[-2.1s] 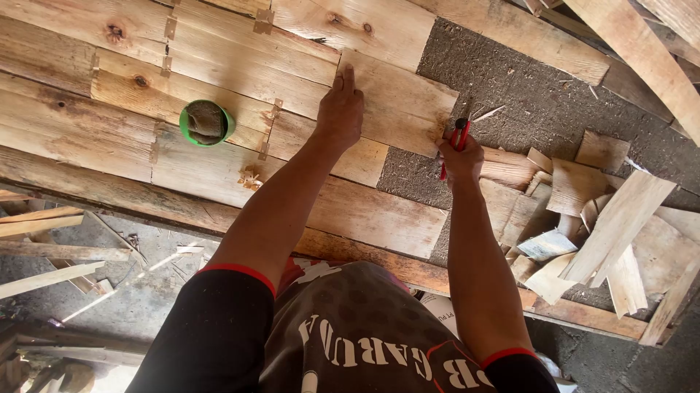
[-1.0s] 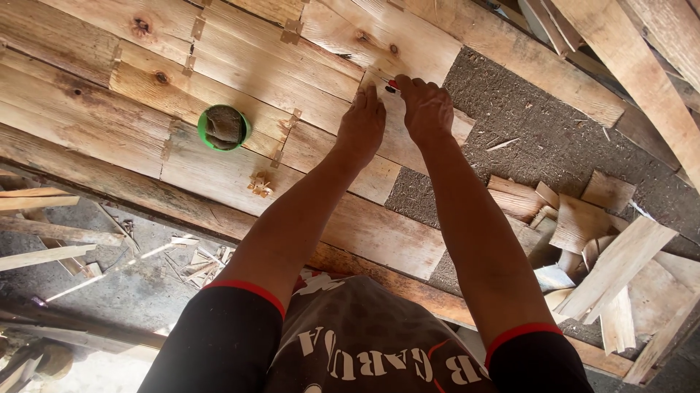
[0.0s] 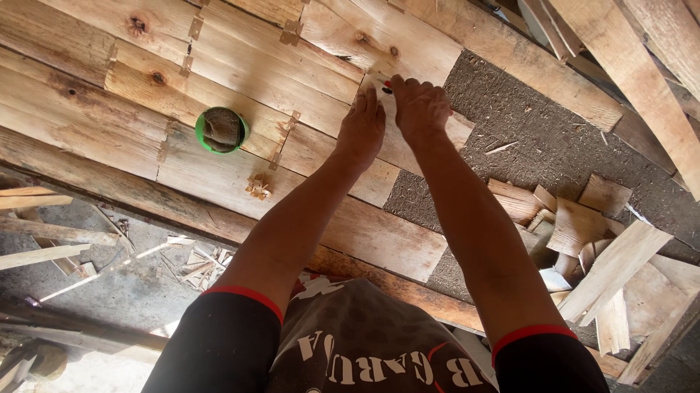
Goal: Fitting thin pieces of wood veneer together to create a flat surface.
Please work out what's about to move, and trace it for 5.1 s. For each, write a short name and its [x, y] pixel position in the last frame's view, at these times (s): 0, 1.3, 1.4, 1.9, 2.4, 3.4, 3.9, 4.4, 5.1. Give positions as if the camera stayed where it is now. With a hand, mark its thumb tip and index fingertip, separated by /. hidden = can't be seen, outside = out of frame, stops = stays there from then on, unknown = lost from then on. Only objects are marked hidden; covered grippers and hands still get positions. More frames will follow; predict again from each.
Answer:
rectangular wood veneer piece: [409, 129] [446, 133] [445, 138] [458, 148] [447, 142] [449, 135] stops
red utility knife: [393, 86] [513, 107] [512, 119] [492, 131] [484, 127] [479, 138] [471, 150] [467, 163] [459, 180]
left hand: [376, 122]/[376, 98] [422, 89]/[413, 63] [430, 86]/[423, 64] [455, 119]/[467, 104] [430, 183]/[456, 169] [432, 185]/[460, 163] [430, 185]/[459, 163] [429, 175]/[461, 162] [431, 190]/[463, 162]
right hand: [407, 106]/[400, 84] [516, 120]/[532, 89] [512, 134]/[528, 105] [498, 147]/[508, 124] [482, 160]/[502, 119] [477, 167]/[496, 133] [474, 181]/[485, 148] [473, 198]/[485, 161] [469, 203]/[473, 179]

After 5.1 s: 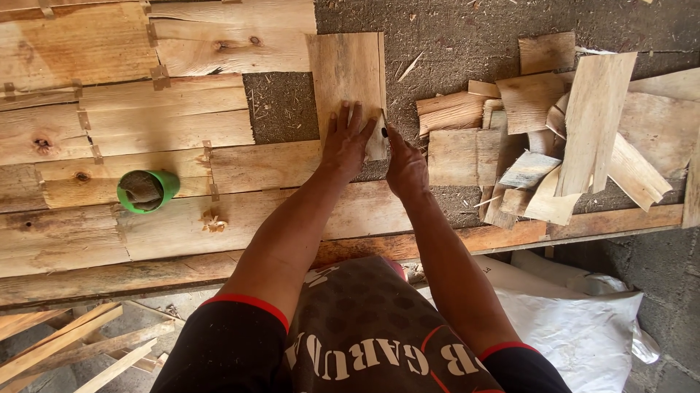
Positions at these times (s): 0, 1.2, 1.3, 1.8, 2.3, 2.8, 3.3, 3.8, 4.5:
rectangular wood veneer piece: [348, 96] [347, 94] [348, 94] [351, 95] [357, 97] [350, 97] [258, 138] [275, 141] [293, 130]
red utility knife: [386, 133] [386, 173] [386, 177] [425, 171] [428, 188] [426, 179] [428, 188] [429, 196] [429, 196]
left hand: [364, 156]/[375, 116] [361, 151]/[375, 114] [360, 151]/[375, 114] [351, 133]/[364, 98] [330, 113]/[312, 98] [332, 124]/[329, 120] [267, 175]/[260, 175] [289, 176]/[277, 175] [313, 168]/[300, 158]
right hand: [399, 149]/[390, 126] [393, 189]/[393, 167] [393, 194]/[392, 171] [425, 190]/[433, 165] [430, 203]/[440, 178] [421, 182]/[435, 168] [396, 134]/[404, 133] [464, 186]/[465, 181] [494, 245]/[499, 237]

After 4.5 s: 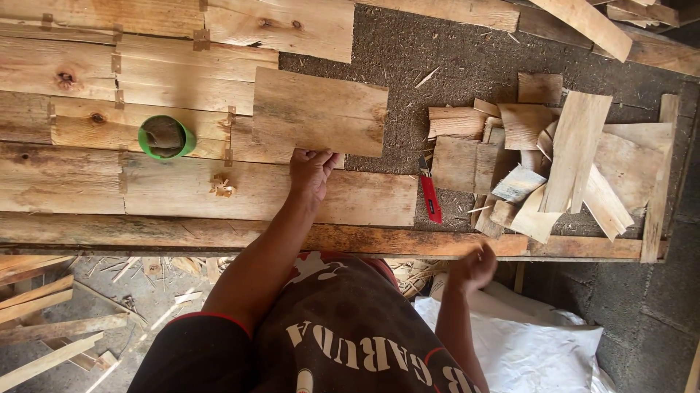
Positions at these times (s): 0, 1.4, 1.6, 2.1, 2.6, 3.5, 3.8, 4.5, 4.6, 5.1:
rectangular wood veneer piece: [319, 112] [369, 177] [370, 178] [358, 160] [350, 131] [343, 98] stops
left hand: [331, 149]/[319, 140] [324, 189]/[333, 183] [322, 185]/[331, 182] [325, 181]/[329, 175] [325, 155]/[328, 155] [282, 112]/[285, 93] [282, 113]/[285, 95] stops
right hand: [480, 249]/[485, 243] [442, 193]/[414, 171] [438, 201]/[410, 172] [415, 157]/[411, 156] [403, 146]/[401, 146] [391, 107]/[393, 109] [391, 107]/[392, 108] [387, 108]/[388, 113] [386, 108]/[389, 114] [388, 107]/[396, 109]

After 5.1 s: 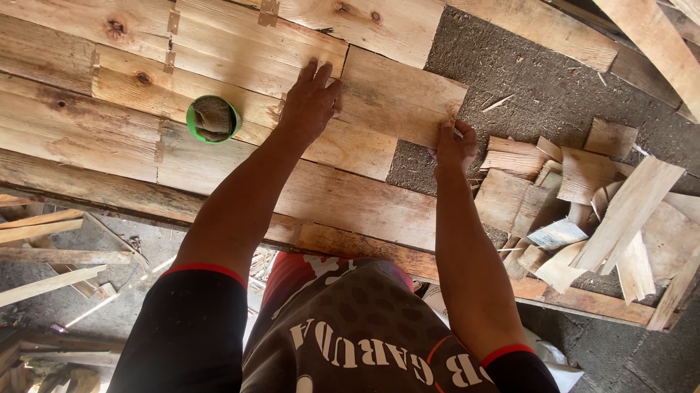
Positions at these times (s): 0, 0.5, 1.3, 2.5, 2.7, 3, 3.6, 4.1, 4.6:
rectangular wood veneer piece: [400, 97] [397, 97] [396, 95] [396, 95] [395, 95] [396, 95] [397, 133] [388, 149] [388, 149]
left hand: [332, 109]/[340, 81] [330, 111]/[338, 82] [330, 100]/[352, 73] [320, 97]/[353, 81] [317, 99]/[350, 80] [317, 101]/[350, 79] [316, 73]/[339, 37] [317, 70]/[339, 32] [308, 67]/[332, 27]
right hand: [446, 121]/[453, 124] [442, 128]/[449, 122] [423, 136]/[447, 121] [431, 133]/[445, 120] [431, 133]/[444, 120] [437, 138]/[449, 124] [447, 174]/[445, 164] [446, 223]/[467, 214] [463, 206]/[462, 195]

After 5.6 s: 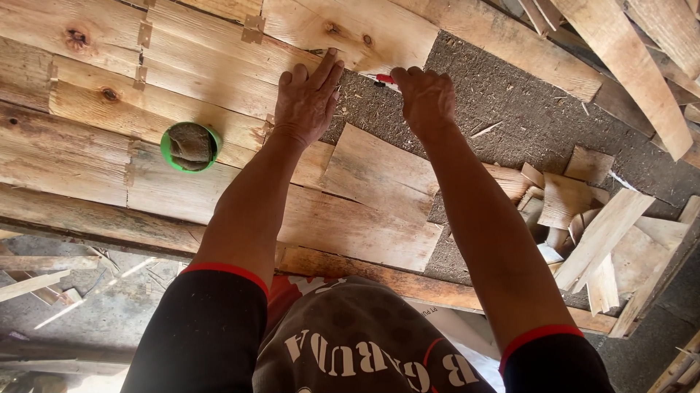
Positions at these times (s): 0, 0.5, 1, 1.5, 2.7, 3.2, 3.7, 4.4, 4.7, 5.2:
rectangular wood veneer piece: [381, 174] [381, 174] [381, 174] [381, 174] [381, 174] [381, 174] [381, 174] [387, 171] [390, 150] [391, 122]
red utility knife: [388, 80] [396, 81] [414, 88] [421, 93] [503, 138] [515, 138] stops
tiny wood sliver: hidden hidden hidden hidden [427, 103] [425, 108] hidden hidden hidden [434, 290]
left hand: [332, 93]/[337, 60] [329, 95]/[338, 60] [329, 95]/[338, 60] [327, 96]/[338, 60] [319, 95]/[337, 62] [315, 101]/[329, 62] [325, 97]/[333, 72] [308, 110]/[323, 83] [313, 110]/[324, 82] [326, 114]/[333, 86]
right hand: [415, 93]/[400, 79] [429, 93]/[414, 88] [446, 102]/[422, 89] [450, 108]/[423, 89] [497, 143]/[504, 135] [436, 111]/[435, 112] [451, 282]/[444, 280] [424, 206]/[428, 205] [434, 186]/[432, 185] [440, 156]/[441, 153]

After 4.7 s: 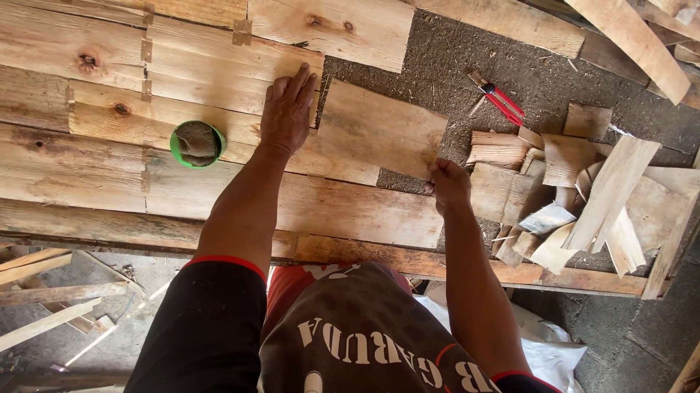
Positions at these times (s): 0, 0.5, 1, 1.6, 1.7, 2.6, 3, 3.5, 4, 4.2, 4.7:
rectangular wood veneer piece: [382, 130] [379, 102] [378, 101] [376, 101] [376, 100] [376, 100] [379, 101] [376, 106] stops
left hand: [305, 103]/[311, 74] [317, 104]/[320, 76] [317, 104]/[322, 76] [316, 103]/[322, 77] [316, 104]/[322, 76] [325, 109]/[320, 76] [324, 110]/[320, 80] [351, 96]/[342, 59] [371, 100]/[358, 60] stops
right hand: [432, 164]/[430, 163] [434, 133]/[434, 132] [428, 133]/[433, 131] [426, 134]/[432, 131] [425, 134]/[431, 131] [428, 135]/[434, 129] [370, 145]/[378, 120] [367, 152]/[372, 121] [369, 153]/[374, 122] [370, 155]/[376, 123] [498, 117]/[502, 89]

